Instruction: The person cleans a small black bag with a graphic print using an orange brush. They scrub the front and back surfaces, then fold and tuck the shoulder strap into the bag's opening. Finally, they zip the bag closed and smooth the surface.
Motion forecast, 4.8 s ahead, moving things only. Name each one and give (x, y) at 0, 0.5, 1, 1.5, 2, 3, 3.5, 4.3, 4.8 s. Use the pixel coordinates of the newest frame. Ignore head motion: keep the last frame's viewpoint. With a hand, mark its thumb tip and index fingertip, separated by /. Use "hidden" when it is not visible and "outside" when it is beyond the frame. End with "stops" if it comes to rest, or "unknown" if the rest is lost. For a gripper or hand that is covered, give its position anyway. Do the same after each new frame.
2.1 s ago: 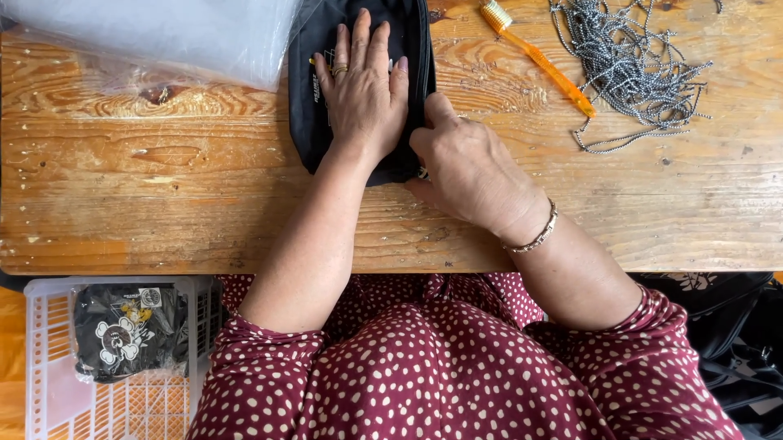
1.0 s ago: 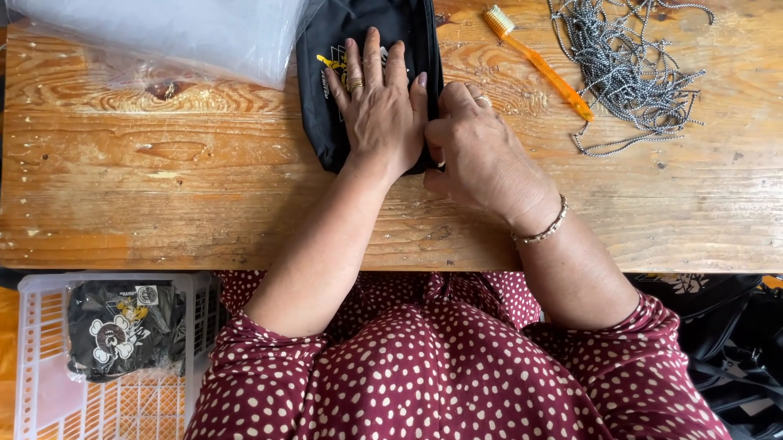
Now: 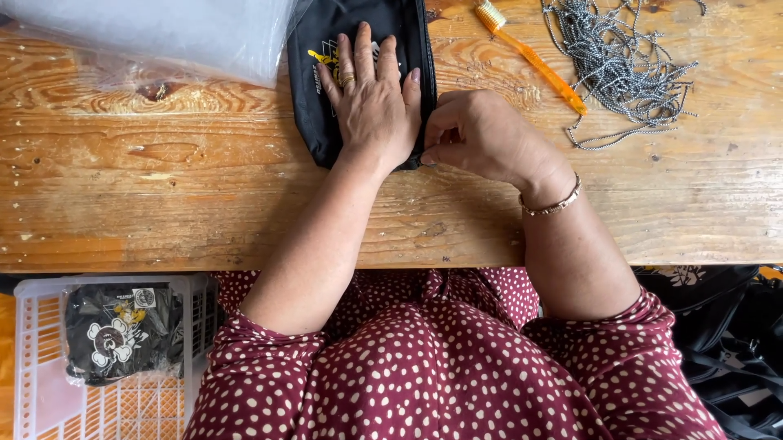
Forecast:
small black bag with graphic print: (361, 73) (361, 74) (357, 71) (357, 66) (360, 64) (365, 52) stops
left hand: (414, 73)/(391, 40) (413, 73)/(390, 41) (406, 68)/(386, 36) (399, 51)/(396, 42) (419, 84)/(419, 65) (430, 120)/(438, 73) (427, 102)/(418, 73) (420, 95)/(415, 86) (411, 97)/(414, 86)
right hand: (428, 162)/(428, 151) (430, 172)/(434, 156) (425, 160)/(423, 152) (419, 150)/(421, 145) (435, 131)/(433, 126) (432, 115)/(436, 98) (429, 100)/(438, 90) (433, 92)/(442, 78) (433, 90)/(426, 81)

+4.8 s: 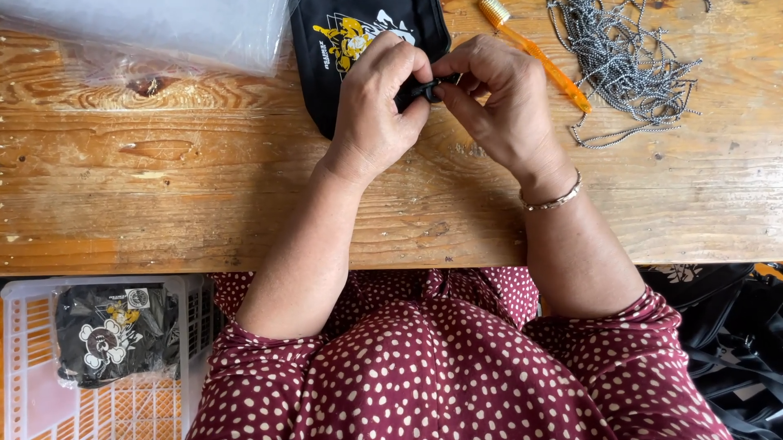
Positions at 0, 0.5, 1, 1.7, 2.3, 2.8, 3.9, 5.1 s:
left hand: (415, 94)/(420, 83) (419, 97)/(420, 96) (425, 97)/(416, 82) (429, 98)/(426, 80) (430, 98)/(430, 84) (425, 104)/(428, 86) (428, 101)/(429, 91) (422, 121)/(433, 102)
right hand: (438, 86)/(432, 78) (447, 85)/(443, 76) (452, 84)/(423, 73) (454, 92)/(447, 75) (450, 86)/(451, 88) (453, 89)/(456, 87) (449, 81)/(462, 105) (449, 105)/(440, 100)

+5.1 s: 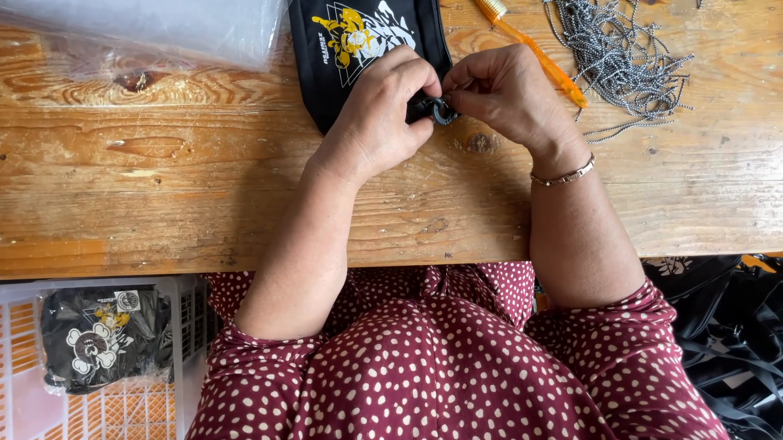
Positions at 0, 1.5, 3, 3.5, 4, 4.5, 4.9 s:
left hand: (422, 117)/(433, 98) (428, 113)/(424, 102) (433, 121)/(425, 100) (434, 108)/(430, 83) (433, 108)/(423, 104) (439, 90)/(431, 80) (436, 95)/(431, 83)
right hand: (448, 102)/(439, 97) (438, 104)/(435, 101) (436, 112)/(432, 107) (447, 87)/(451, 89) (460, 88)/(457, 85) (463, 70)/(463, 71) (464, 67)/(466, 66)

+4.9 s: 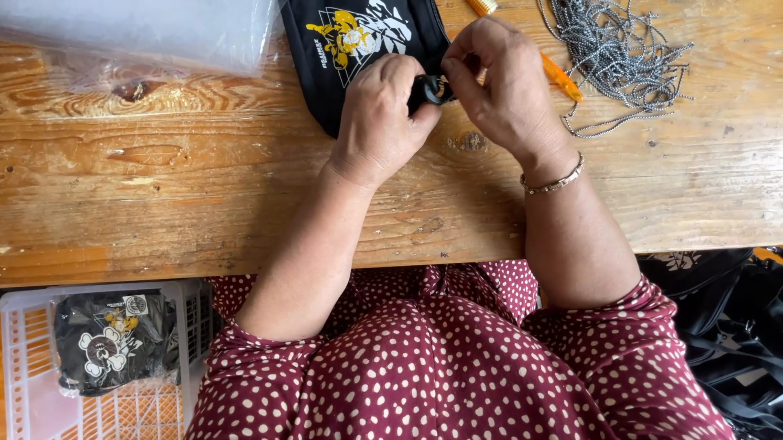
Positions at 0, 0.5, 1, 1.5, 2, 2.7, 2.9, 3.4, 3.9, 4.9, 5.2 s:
small black bag with graphic print: (366, 39) (376, 46) (370, 66) (368, 65) (369, 66) (373, 65) (374, 66) (375, 78) (379, 116) (384, 125) (389, 120)
left hand: (425, 94)/(419, 82) (441, 117)/(441, 102) (452, 75)/(429, 35) (453, 87)/(443, 42) (469, 94)/(440, 28) (457, 80)/(416, 15) (459, 82)/(417, 14) (464, 82)/(421, 27) (406, 91)/(420, 38) (386, 57)/(369, 59) (372, 49)/(361, 60)
right hand: (451, 65)/(453, 64) (467, 49)/(472, 53) (445, 61)/(454, 64) (456, 90)/(449, 89) (450, 76)/(450, 84) (443, 83)/(444, 69) (434, 84)/(441, 76) (444, 82)/(424, 53) (440, 94)/(420, 73) (356, 139)/(400, 64) (371, 126)/(396, 55)

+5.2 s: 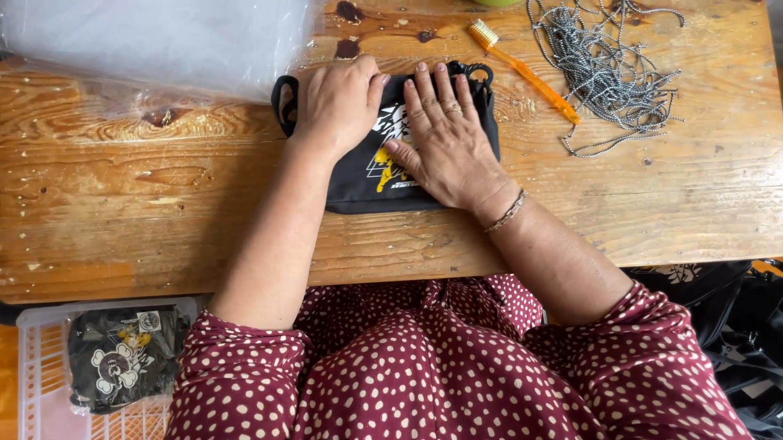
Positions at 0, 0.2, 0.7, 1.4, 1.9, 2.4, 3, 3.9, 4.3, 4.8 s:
small black bag with graphic print: (400, 142) (403, 142) (407, 143) (410, 144) (429, 155) (427, 150) (425, 147) (428, 142) stops
left hand: (384, 78)/(374, 87) (385, 80)/(373, 83) (381, 82)/(363, 25) (385, 83)/(365, 27) (390, 105)/(390, 46) (384, 111)/(382, 59) (443, 127)/(418, 84) (440, 128)/(412, 67) (437, 121)/(406, 62) (440, 123)/(413, 61)
right hand: (385, 148)/(407, 84) (388, 136)/(413, 78) (409, 158)/(435, 91) (418, 135)/(455, 80) (403, 157)/(414, 99) (402, 154)/(414, 93) (411, 145)/(418, 86) (443, 162)/(468, 106) (384, 183)/(394, 122) (413, 160)/(416, 104)

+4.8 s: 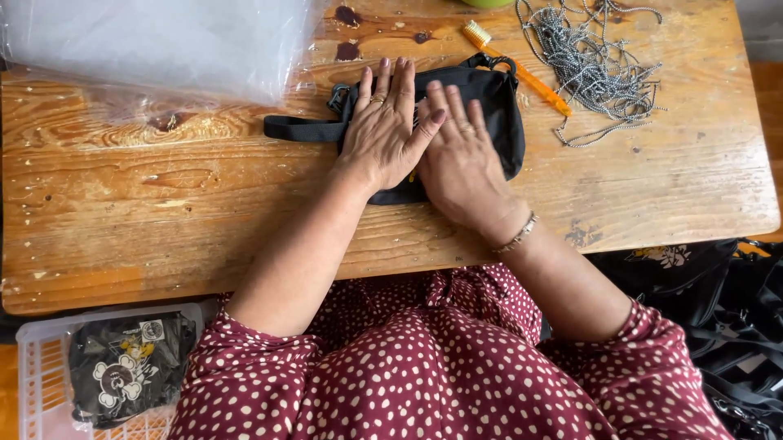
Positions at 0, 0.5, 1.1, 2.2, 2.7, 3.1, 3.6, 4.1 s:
orange toothbrush: (519, 70) (519, 70) (520, 69) (467, 110) (442, 130) hidden hidden hidden
left hand: (444, 117)/(413, 60) (445, 117)/(413, 61) (443, 112)/(409, 63) (429, 102)/(390, 40) stops
right hand: (417, 154)/(418, 101) (422, 141)/(429, 87) (525, 78)/(539, 93) (479, 124)/(482, 120) (457, 135)/(451, 127) (446, 160)/(432, 117) (439, 157)/(427, 103) (443, 162)/(427, 112)

